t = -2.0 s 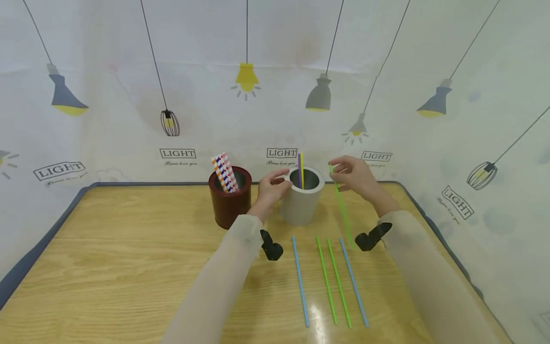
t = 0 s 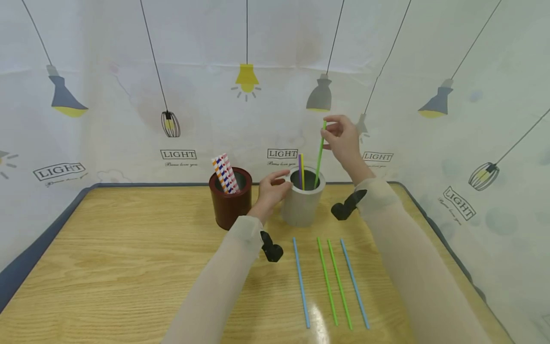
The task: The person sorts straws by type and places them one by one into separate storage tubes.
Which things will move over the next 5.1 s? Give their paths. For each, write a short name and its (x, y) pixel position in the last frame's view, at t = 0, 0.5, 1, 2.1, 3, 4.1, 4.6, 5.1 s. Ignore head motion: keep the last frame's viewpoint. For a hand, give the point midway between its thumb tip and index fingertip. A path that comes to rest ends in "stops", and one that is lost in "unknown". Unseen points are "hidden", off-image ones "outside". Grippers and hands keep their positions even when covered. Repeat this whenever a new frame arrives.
green plastic straw: (320, 161) (318, 173) (312, 176) (305, 175) stops
right hand: (321, 127) (317, 145) (311, 154) (306, 156) (322, 173) (346, 231) (342, 236) (339, 239)

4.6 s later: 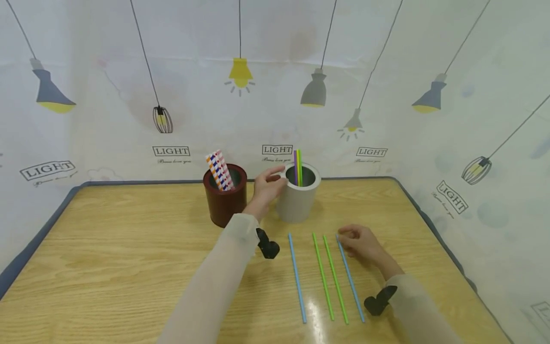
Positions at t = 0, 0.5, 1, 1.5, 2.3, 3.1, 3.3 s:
blue plastic straw: (350, 277) (350, 278) (351, 278) (353, 276) (354, 240) (320, 151) (319, 137)
right hand: (337, 232) (335, 234) (337, 236) (338, 235) (344, 198) (320, 116) (320, 103)

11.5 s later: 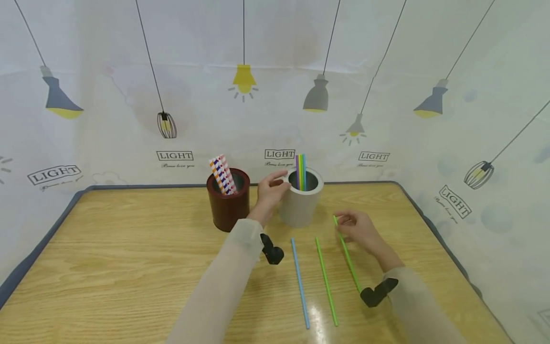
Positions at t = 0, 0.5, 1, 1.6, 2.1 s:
green plastic straw: (348, 258) (344, 240) (336, 212) (331, 170) (320, 144)
right hand: (333, 219) (330, 200) (325, 173) (325, 135) (321, 112)

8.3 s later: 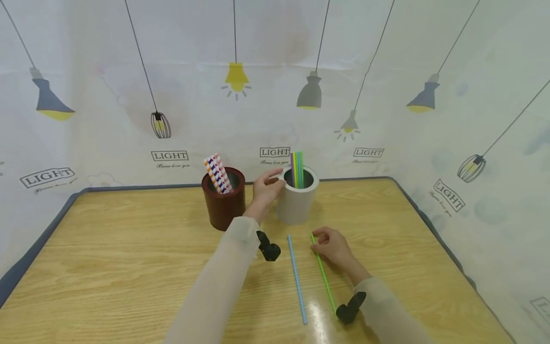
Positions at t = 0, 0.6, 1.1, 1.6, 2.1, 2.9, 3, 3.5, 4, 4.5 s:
green plastic straw: (325, 276) (327, 277) (329, 274) (329, 253) (327, 223) (318, 180) (317, 173) (309, 147) (309, 148) (313, 164)
right hand: (312, 236) (315, 236) (317, 232) (320, 212) (319, 181) (313, 143) (312, 138) (309, 115) (309, 117) (312, 139)

